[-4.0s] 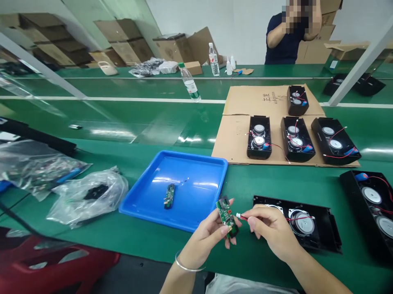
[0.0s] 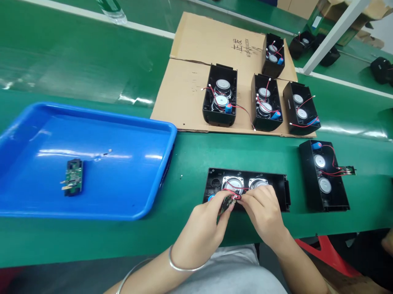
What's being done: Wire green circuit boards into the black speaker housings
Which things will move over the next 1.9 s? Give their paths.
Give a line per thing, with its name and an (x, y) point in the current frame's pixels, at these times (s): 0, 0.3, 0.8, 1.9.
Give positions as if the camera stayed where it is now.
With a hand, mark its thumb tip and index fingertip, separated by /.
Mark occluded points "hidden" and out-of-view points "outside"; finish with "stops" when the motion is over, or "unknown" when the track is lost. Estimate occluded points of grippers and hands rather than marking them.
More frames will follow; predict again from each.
green circuit board: (225, 207) (226, 211) (226, 217) (232, 200)
left hand: (229, 204)/(237, 199) (229, 206)/(237, 204) (228, 217)/(235, 210) (236, 202)/(242, 196)
right hand: (241, 199)/(238, 202) (241, 199)/(239, 205) (233, 185)/(229, 184) (245, 203)/(241, 208)

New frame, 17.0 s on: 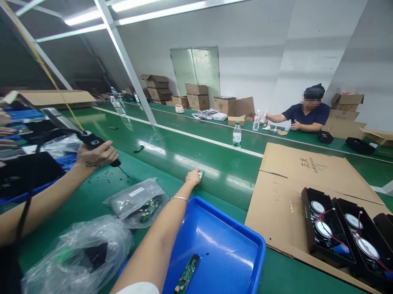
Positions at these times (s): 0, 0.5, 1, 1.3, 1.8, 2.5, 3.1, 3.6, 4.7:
green circuit board: (200, 175) (215, 214) outside outside outside outside outside outside outside
left hand: (205, 174)/(203, 172) (207, 221)/(213, 209) outside outside unknown

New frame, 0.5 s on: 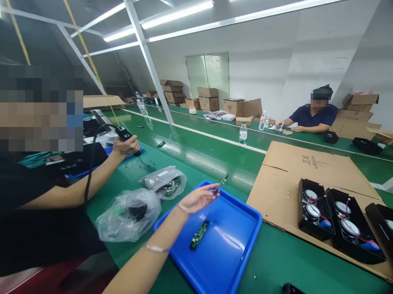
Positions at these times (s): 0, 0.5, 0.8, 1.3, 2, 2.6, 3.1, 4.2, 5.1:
green circuit board: (220, 185) (252, 293) outside outside outside outside outside outside outside
left hand: (214, 194)/(219, 187) outside/(239, 283) outside/(243, 292) outside outside outside outside outside outside

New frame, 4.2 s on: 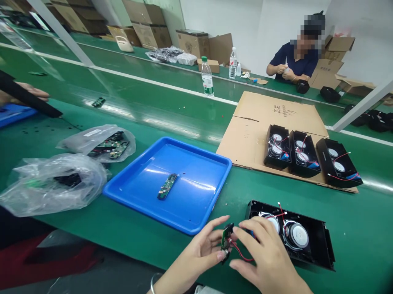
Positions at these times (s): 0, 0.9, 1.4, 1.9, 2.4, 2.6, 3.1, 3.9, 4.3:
green circuit board: (227, 243) (235, 239) (235, 226) (239, 220) (241, 217) (243, 216) (245, 218) (255, 218) (255, 218)
left hand: (226, 251)/(230, 220) (239, 242)/(232, 231) (240, 227)/(235, 218) (244, 223)/(242, 210) (244, 222)/(246, 208) (246, 221)/(248, 206) (248, 219)/(255, 207) (259, 222)/(261, 211) (258, 222)/(257, 212)
right hand: (230, 258)/(233, 235) (284, 216)/(277, 209) (274, 209)/(270, 214) (256, 213)/(256, 220) (255, 218)/(253, 226) (253, 218)/(252, 227) (251, 219)/(249, 216) (272, 220)/(268, 218) (272, 223)/(266, 229)

